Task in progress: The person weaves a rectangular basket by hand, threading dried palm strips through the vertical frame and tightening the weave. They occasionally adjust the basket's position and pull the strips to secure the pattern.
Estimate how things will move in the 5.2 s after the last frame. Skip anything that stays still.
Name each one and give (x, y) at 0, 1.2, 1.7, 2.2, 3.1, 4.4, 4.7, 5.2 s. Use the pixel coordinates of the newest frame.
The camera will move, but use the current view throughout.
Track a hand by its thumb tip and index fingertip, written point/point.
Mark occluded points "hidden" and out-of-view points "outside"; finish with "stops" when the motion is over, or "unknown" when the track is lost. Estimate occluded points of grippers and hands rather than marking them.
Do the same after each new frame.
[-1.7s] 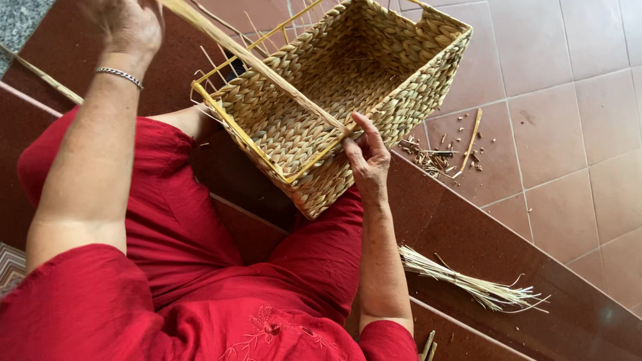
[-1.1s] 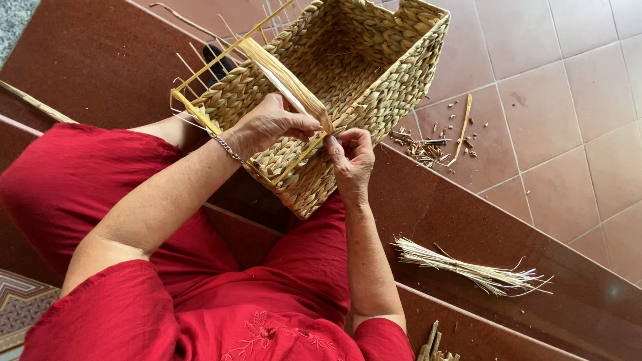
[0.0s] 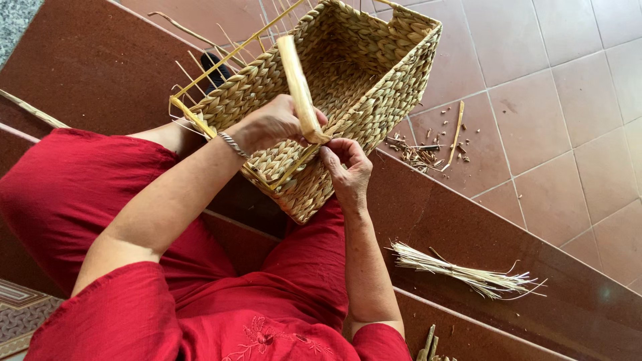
long flat dried palm strip: (295, 74) (349, 207) (346, 203) (340, 198) (337, 192) (337, 194) (337, 199) (321, 189)
left hand: (321, 134)/(324, 122) (323, 136)/(325, 132) (327, 136)/(319, 143) (314, 149)/(313, 143) (303, 151)/(311, 147) (308, 154)/(305, 150) (314, 157)/(317, 143) (317, 153)/(311, 150)
right hand: (324, 149)/(328, 146) (376, 272)/(380, 278) (369, 239)/(372, 225) (319, 171)/(322, 182) (318, 155)/(322, 161) (328, 167)/(325, 178) (319, 173)/(326, 186) (322, 180)/(319, 191)

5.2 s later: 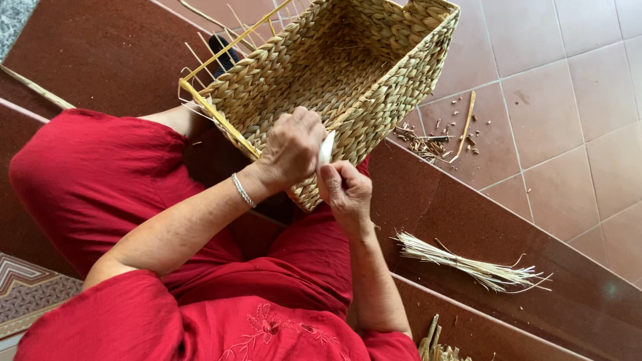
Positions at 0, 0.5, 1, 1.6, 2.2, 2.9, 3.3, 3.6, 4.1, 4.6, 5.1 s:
long flat dried palm strip: (329, 175) (284, 107) (233, 78) (241, 73) (291, 76) (304, 77) (338, 174) (346, 208) (344, 209) (332, 196) (337, 188)
left hand: (325, 139)/(319, 136) (265, 86)/(279, 93) (167, 22)/outside (153, 16)/(165, 26) (317, 128)/(318, 122) (323, 130)/(325, 122) (324, 133)/(324, 126) (323, 138)/(323, 126) (323, 140)/(312, 140) (320, 142)/(313, 145) (316, 154)/(313, 145)
right hand: (330, 167)/(326, 177) (332, 127)/(328, 125) (332, 142)/(348, 109) (330, 140)/(344, 131) (330, 141)/(339, 139) (328, 146)/(333, 141) (363, 213)/(362, 218) (376, 279)/(379, 284) (351, 213)/(353, 195) (324, 185)/(330, 196) (340, 191)/(325, 201)

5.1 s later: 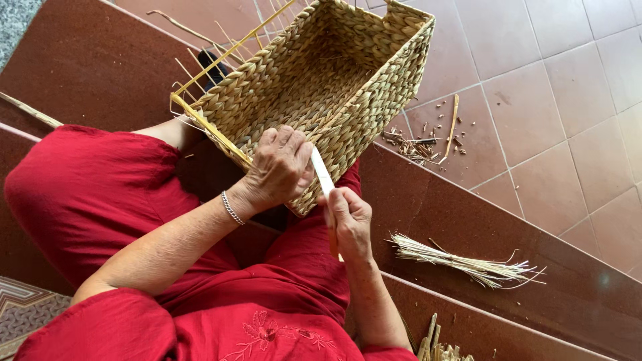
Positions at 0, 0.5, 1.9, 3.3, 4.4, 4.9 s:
long flat dried palm strip: (329, 193) (289, 154) (230, 88) (290, 66) (338, 212) (322, 178)
left hand: (307, 161)/(304, 152) (306, 129)/(306, 143) (165, 30)/(177, 40) (303, 142)/(308, 133) (305, 147)/(310, 145) (317, 142)/(306, 139)
right hand: (332, 195)/(319, 205) (320, 147)/(314, 131) (312, 157)/(324, 125) (309, 160)/(314, 152) (374, 275)/(377, 273) (319, 171)/(321, 165)

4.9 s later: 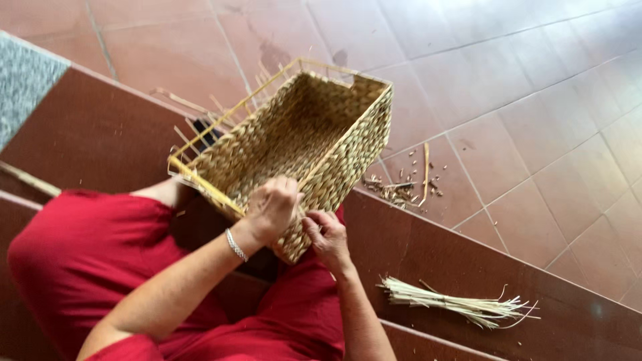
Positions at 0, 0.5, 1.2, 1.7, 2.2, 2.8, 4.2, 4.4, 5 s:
long flat dried palm strip: (309, 229) (315, 250) (312, 246) (287, 250) (228, 149) (217, 148) (278, 129) (262, 135) (258, 143)
left hand: (302, 195)/(293, 193) (301, 191)/(292, 197) (286, 212)/(281, 208) (288, 196)/(289, 192) (235, 140)/(234, 143) (182, 118)/(184, 106) (294, 200)/(295, 187) (290, 200)/(294, 189) (289, 191)/(290, 190)
right hand: (306, 222)/(307, 216) (297, 224)/(302, 237) (310, 237)/(309, 250) (311, 213)/(298, 212) (297, 199)/(294, 189) (299, 205)/(317, 186) (297, 204)/(305, 202) (298, 206)/(303, 202) (296, 209)/(299, 209)

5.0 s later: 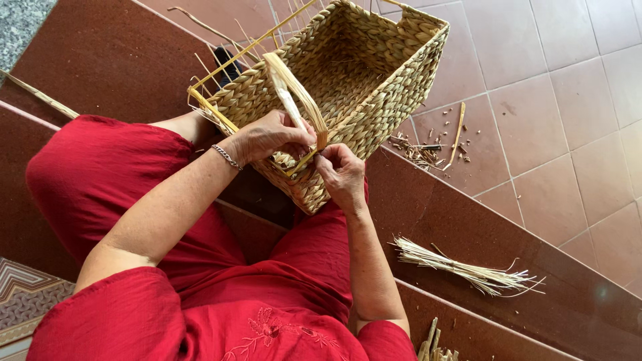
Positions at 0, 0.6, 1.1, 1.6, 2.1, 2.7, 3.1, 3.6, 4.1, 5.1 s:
long flat dried palm strip: (286, 78) (336, 196) (340, 214) (329, 200) (315, 197) (302, 209) (291, 143) (239, 95) (249, 93) (288, 83)
left hand: (315, 136)/(315, 136) (313, 146)/(316, 140) (324, 150)/(314, 151) (321, 148)/(307, 148) (323, 143)/(310, 150) (311, 162)/(307, 154) (278, 106)/(287, 121) (209, 51)/(200, 28) (208, 38)/(209, 40) (312, 155)/(311, 143)
right hand: (319, 156)/(322, 157) (367, 255)/(368, 258) (371, 282)/(371, 272) (319, 181)/(318, 186) (307, 194)/(312, 204) (304, 182)/(300, 192) (317, 149)/(311, 143) (312, 164)/(325, 131) (314, 165)/(320, 135) (312, 165)/(336, 136)

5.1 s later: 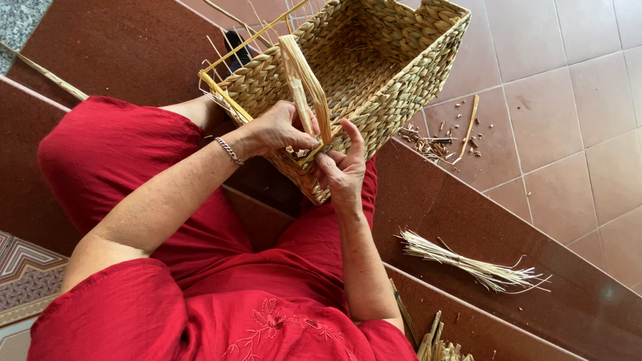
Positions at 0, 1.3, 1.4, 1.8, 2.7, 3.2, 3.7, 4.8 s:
long flat dried palm strip: (299, 68) (325, 180) (330, 195) (333, 218) (323, 199) (330, 216) (312, 215) (242, 82)
left hand: (322, 143)/(320, 131) (320, 143)/(321, 140) (318, 145)/(322, 140) (313, 153)/(316, 145) (320, 142)/(312, 146) (309, 147)/(305, 145) (313, 172)/(319, 142) (223, 68)/(217, 42)
right hand: (321, 154)/(346, 125) (343, 239)/(345, 238) (350, 258)/(352, 257) (357, 301)/(356, 297) (316, 175)/(315, 188) (324, 187)/(325, 204) (307, 198)/(313, 209) (321, 156)/(339, 124)

